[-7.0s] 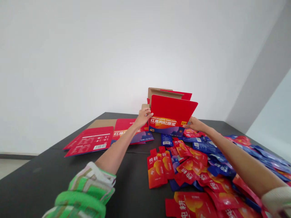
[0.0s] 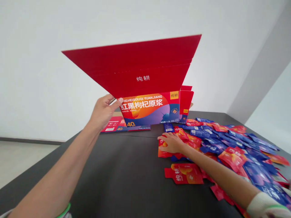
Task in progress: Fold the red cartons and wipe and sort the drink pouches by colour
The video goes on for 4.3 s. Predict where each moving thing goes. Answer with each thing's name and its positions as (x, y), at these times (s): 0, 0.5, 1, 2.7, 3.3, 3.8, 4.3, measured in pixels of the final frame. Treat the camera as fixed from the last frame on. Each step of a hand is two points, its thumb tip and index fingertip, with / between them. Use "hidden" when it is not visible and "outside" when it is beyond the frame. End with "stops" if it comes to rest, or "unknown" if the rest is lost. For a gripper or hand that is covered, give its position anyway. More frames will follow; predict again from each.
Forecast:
red carton: (145, 97) (154, 108) (150, 108) (182, 123) (177, 122) (173, 122) (173, 120)
bunch of red drink pouches: (169, 147) (200, 146) hidden hidden hidden hidden hidden
left hand: (123, 99)/(126, 95) (134, 107)/(137, 105) (130, 107)/(132, 104) (164, 120)/(162, 121) (163, 120)/(157, 124) (150, 114)/(151, 115) (155, 111)/(155, 112)
right hand: (160, 149)/(157, 138) (192, 142)/(191, 138) (169, 133)/(169, 129) (195, 143)/(194, 137) (192, 136)/(191, 121) (195, 133)/(192, 120) (190, 135)/(188, 127)

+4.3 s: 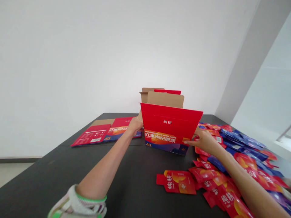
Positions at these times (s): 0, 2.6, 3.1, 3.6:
red carton: (167, 127) (173, 128) (175, 127) (176, 130)
right hand: (185, 142)/(182, 133) (201, 116)/(190, 119) (211, 119)/(196, 120) (201, 121)/(192, 120)

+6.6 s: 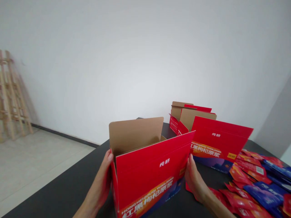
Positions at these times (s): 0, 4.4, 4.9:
red carton: (150, 173) (167, 185) (174, 192)

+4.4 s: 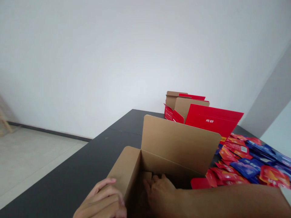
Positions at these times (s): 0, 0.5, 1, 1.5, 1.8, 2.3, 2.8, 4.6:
red carton: (207, 121) (207, 121) (207, 121) (207, 121) (207, 121) (207, 121) (207, 121) (146, 151)
red carton: (164, 170) (169, 177) (185, 200) (139, 195) (144, 154) (145, 116) (150, 101) (150, 101)

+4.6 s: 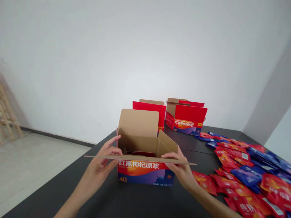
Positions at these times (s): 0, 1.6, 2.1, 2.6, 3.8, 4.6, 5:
red carton: (186, 119) (186, 119) (186, 119) (187, 119) (175, 121) (177, 121) (177, 121)
red carton: (145, 154) hidden (147, 133) stops
red drink pouch: (205, 183) (205, 183) (205, 183) (205, 183) (205, 183) (200, 176) (199, 177)

